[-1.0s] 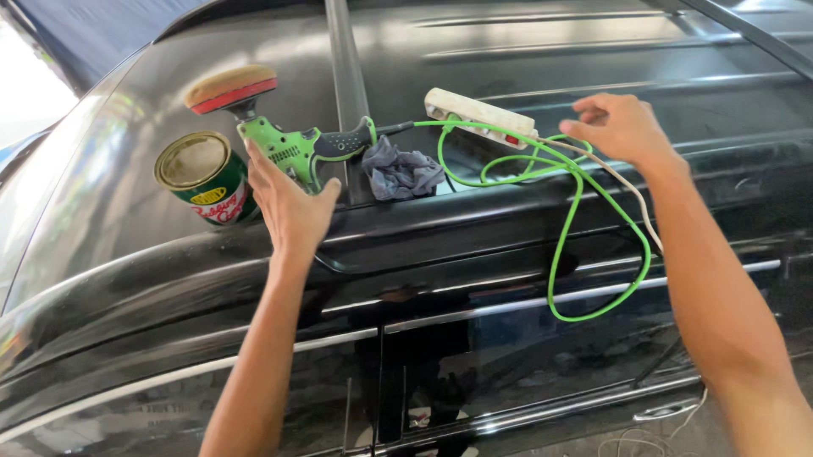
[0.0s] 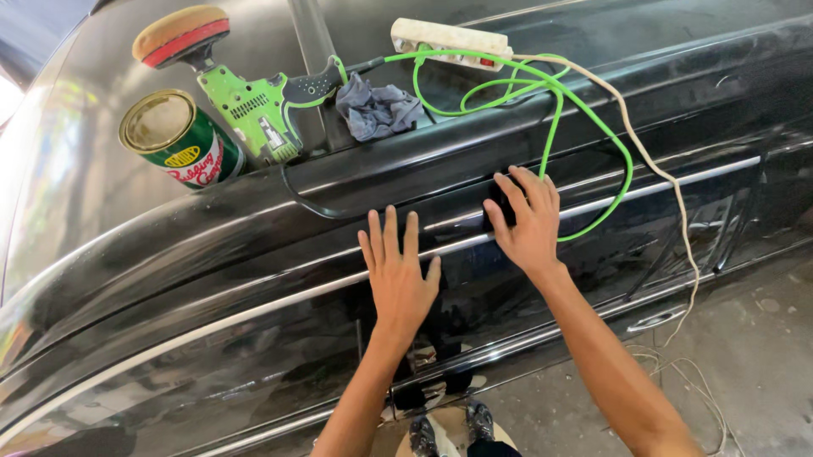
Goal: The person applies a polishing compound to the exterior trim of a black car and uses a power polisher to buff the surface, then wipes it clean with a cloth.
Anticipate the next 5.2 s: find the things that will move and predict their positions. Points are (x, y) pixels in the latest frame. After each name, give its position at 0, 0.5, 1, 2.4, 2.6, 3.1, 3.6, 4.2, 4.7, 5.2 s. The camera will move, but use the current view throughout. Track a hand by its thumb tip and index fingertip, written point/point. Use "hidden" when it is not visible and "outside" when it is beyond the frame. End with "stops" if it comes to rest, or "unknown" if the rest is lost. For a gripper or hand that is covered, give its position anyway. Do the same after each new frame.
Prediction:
round wooden cable spool: (455, 441) (455, 441) (455, 441) (455, 441) (455, 441) (455, 441) (455, 441) outside outside outside
left hand: (436, 260)/(413, 216) (423, 257)/(397, 215) (414, 249)/(388, 209) (380, 448)/(366, 399) (376, 450)/(366, 407) outside outside outside (300, 454)/(304, 448) outside/(312, 447)
right hand: (489, 201)/(502, 176) (502, 198)/(510, 177) (492, 193)/(501, 174) (387, 412)/(410, 389) (370, 441)/(386, 415) outside outside outside outside outside

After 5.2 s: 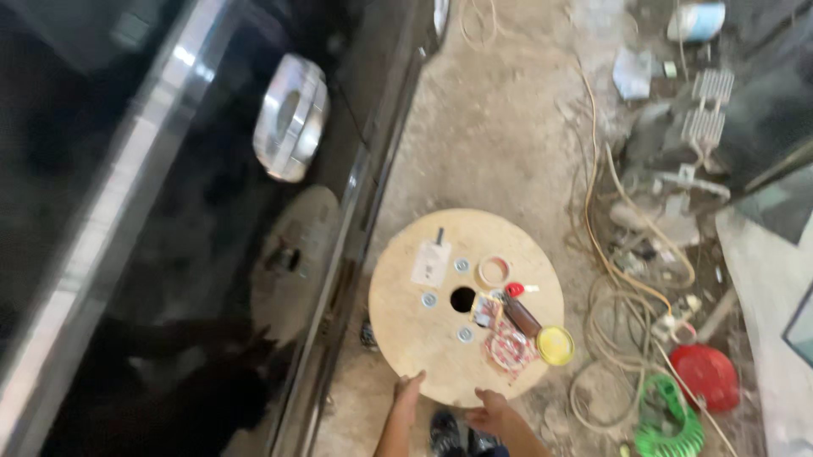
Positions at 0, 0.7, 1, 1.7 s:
round wooden cable spool: (466, 306) (536, 243) stops
left hand: (428, 361)/(414, 362) (401, 150)/(349, 119) outside outside
right hand: (468, 375)/(469, 386) (408, 158)/(399, 99) outside outside

